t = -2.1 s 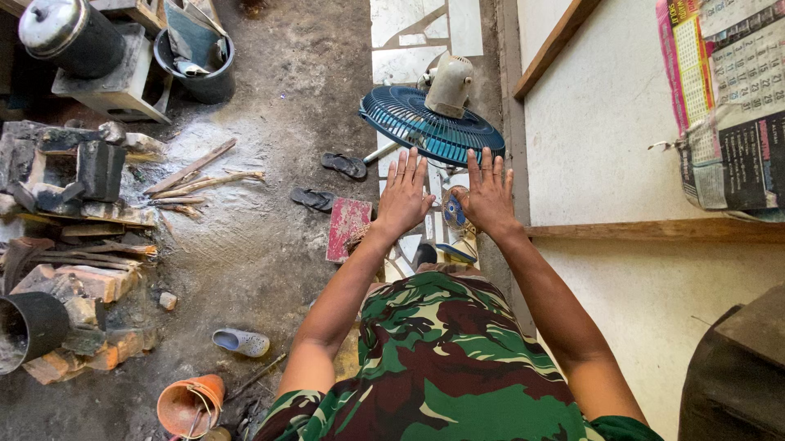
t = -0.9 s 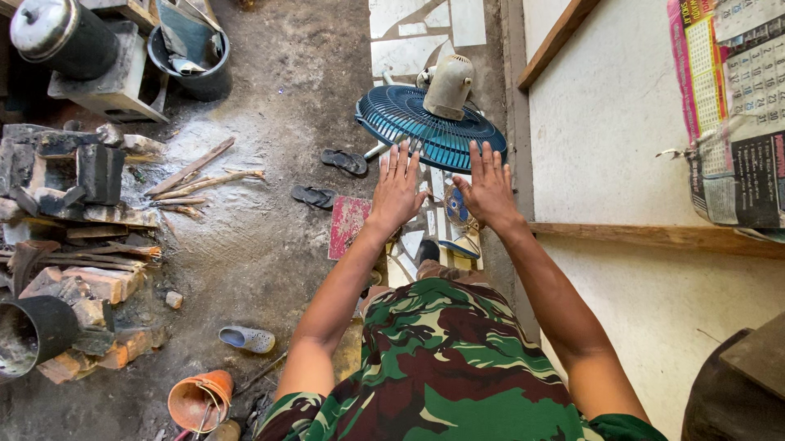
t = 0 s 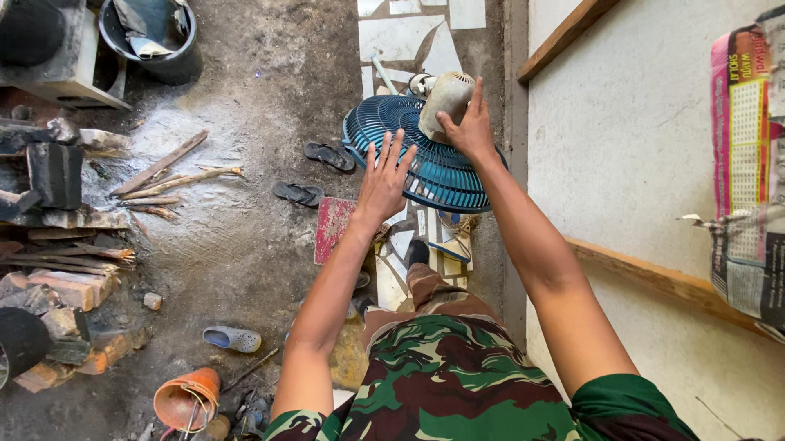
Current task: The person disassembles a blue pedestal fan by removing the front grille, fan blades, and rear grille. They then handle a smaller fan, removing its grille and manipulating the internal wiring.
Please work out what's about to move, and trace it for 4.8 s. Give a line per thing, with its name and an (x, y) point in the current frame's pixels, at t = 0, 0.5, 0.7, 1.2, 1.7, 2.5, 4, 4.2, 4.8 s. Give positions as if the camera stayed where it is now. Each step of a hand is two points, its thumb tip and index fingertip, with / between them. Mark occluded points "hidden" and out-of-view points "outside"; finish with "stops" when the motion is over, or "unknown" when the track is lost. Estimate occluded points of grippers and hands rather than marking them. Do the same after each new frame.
blue pedestal fan: (427, 140) (421, 140) (422, 135) (429, 148) (456, 149) (444, 184) (474, 204) (490, 193) (503, 195)
turquoise three-blade propeller: (427, 159) (421, 157) (424, 153) (425, 164) (457, 170) (432, 199) (482, 218) (499, 205) (512, 203)
left hand: (394, 183)/(413, 144) (402, 166)/(405, 130) (397, 166)/(402, 124) (416, 187)/(409, 143) (415, 225)/(428, 178) (396, 163)/(393, 143) (393, 171)/(407, 153) (398, 174)/(408, 156) (409, 183)/(419, 157)
right hand: (438, 114)/(486, 75) (455, 114)/(472, 89) (447, 142)/(460, 119) (469, 195)/(447, 161) (508, 176)/(526, 154) (466, 210)/(494, 184) (417, 196)/(420, 138) (427, 191)/(417, 136) (432, 178)/(449, 134)

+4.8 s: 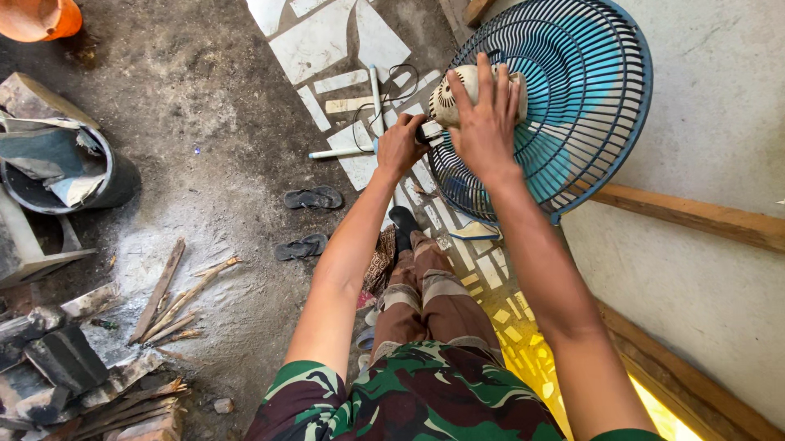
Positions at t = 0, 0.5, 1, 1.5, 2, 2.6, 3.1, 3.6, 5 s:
blue pedestal fan: (530, 113) (540, 120) (547, 127) (555, 114) (586, 56) (592, 10) (578, 54) (545, 82) (429, 156)
turquoise three-blade propeller: (545, 115) (552, 124) (560, 129) (565, 116) (608, 55) (628, 7) (595, 53) (567, 75) (444, 144)
left hand: (426, 148)/(425, 118) (433, 155)/(434, 122) (425, 169)/(426, 130) (429, 168)/(422, 133) (437, 136)/(425, 102) (454, 137)/(423, 94) (466, 192)/(432, 161) (504, 221)/(459, 209) (470, 212)/(455, 211)
right hand: (452, 129)/(451, 75) (422, 149)/(452, 146) (428, 146)/(441, 139) (424, 146)/(438, 139) (430, 120)/(446, 110) (437, 103)/(449, 88) (451, 165)/(466, 154) (471, 208)/(482, 193) (453, 205)/(453, 195)

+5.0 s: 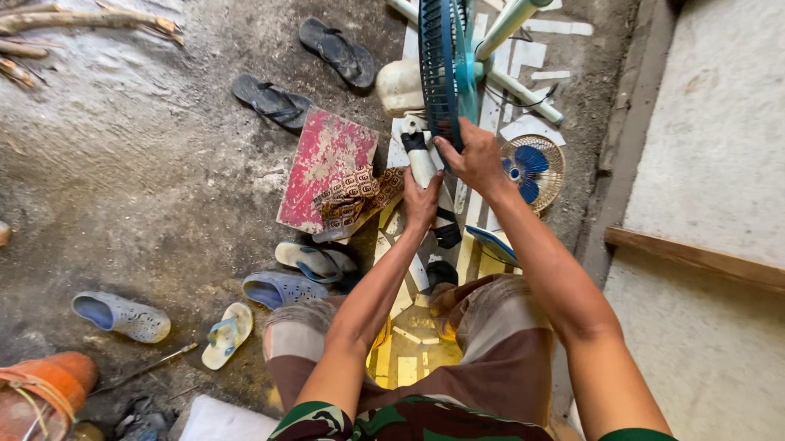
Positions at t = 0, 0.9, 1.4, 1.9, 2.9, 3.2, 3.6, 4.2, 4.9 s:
blue pedestal fan: (435, 76) (422, 103) (427, 117) (430, 133) (422, 133) stops
turquoise three-blade propeller: (466, 71) (436, 99) (444, 121) (453, 146) (456, 146) (456, 146) (456, 146) (456, 146) (442, 140)
left hand: (440, 173)/(420, 163) (431, 196)/(433, 194) (403, 200)/(384, 173) (438, 184)/(426, 165) (514, 204)/(509, 193) (505, 212)/(496, 206) (492, 218)/(487, 216) (478, 176)/(482, 166) (430, 185)/(433, 143)
right hand: (438, 139)/(447, 126) (407, 183)/(411, 180) (396, 190)/(405, 181) (473, 162)/(474, 157) (556, 173)/(573, 167) (572, 176)/(573, 168) (579, 171)/(577, 164) (503, 154)/(507, 144) (446, 143)/(456, 134)

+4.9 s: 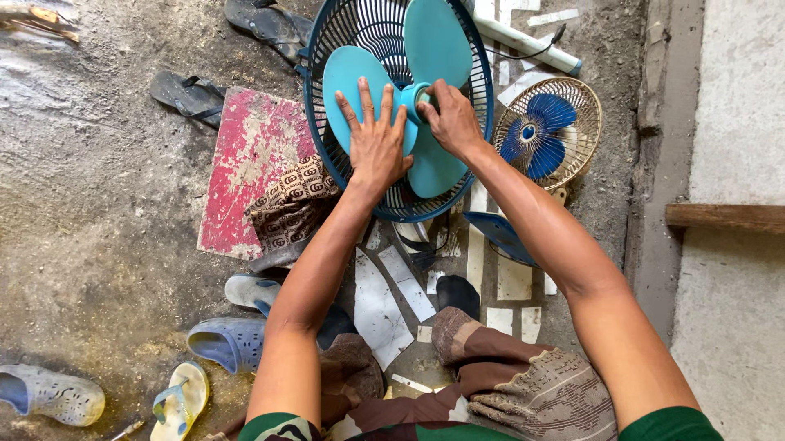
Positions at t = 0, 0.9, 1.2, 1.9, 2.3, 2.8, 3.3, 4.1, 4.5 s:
left hand: (407, 163)/(402, 104) (406, 158)/(398, 104) (405, 160)/(399, 106) (406, 160)/(397, 106) (408, 163)/(391, 112) (424, 159)/(399, 103) stops
right hand: (420, 103)/(431, 89) (428, 115)/(419, 96) (417, 103)/(429, 90) (412, 103)/(424, 87) (416, 112)/(415, 92) (410, 103)/(426, 96) (414, 113)/(416, 97) (415, 113)/(418, 93) (409, 107)/(420, 89)

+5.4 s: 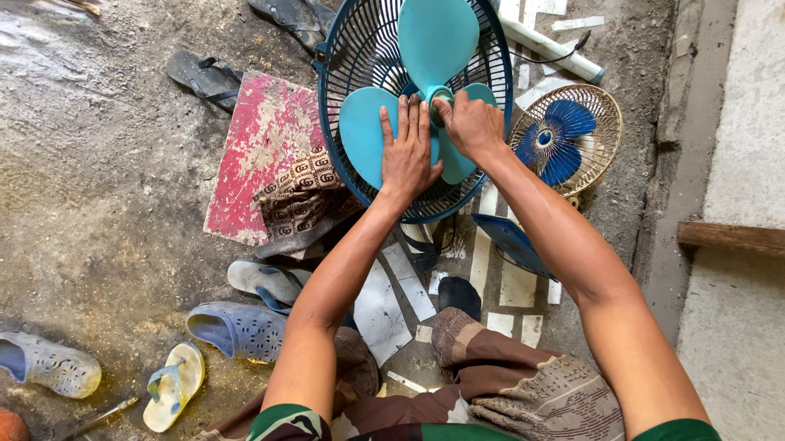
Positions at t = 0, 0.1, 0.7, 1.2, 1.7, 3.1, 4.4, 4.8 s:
right hand: (439, 105)/(459, 109) (433, 106)/(455, 101) (441, 118)/(443, 96) (441, 114)/(446, 101) (439, 107)/(453, 99) (438, 108)/(451, 82) (433, 115)/(440, 94) (438, 104)/(445, 90)

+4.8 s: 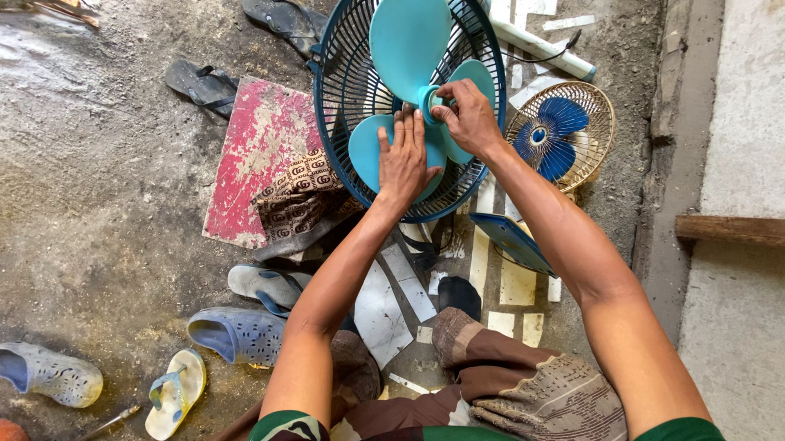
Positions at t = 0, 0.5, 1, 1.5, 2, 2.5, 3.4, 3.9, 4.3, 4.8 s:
turquoise three-blade propeller: (430, 102) (430, 103) (429, 102) (434, 102) (456, 94) (494, 81) (612, 36) (625, 35) (585, 57) (568, 60)
left hand: (438, 171)/(415, 111) (427, 150)/(413, 112) (403, 146)/(394, 116) (409, 147)/(395, 120) (429, 136)/(413, 103) (448, 131)/(441, 100) (510, 76)/(521, 49) (527, 68)/(538, 39) (527, 78)/(529, 59) (508, 100)/(504, 81)
right hand: (432, 107)/(439, 93) (446, 107)/(439, 89) (423, 138)/(440, 86) (432, 133)/(448, 100) (450, 123)/(474, 91) (474, 112)/(509, 70) (588, 56)/(626, 36) (589, 70)/(643, 30) (570, 83)/(606, 56) (551, 103)/(547, 76)

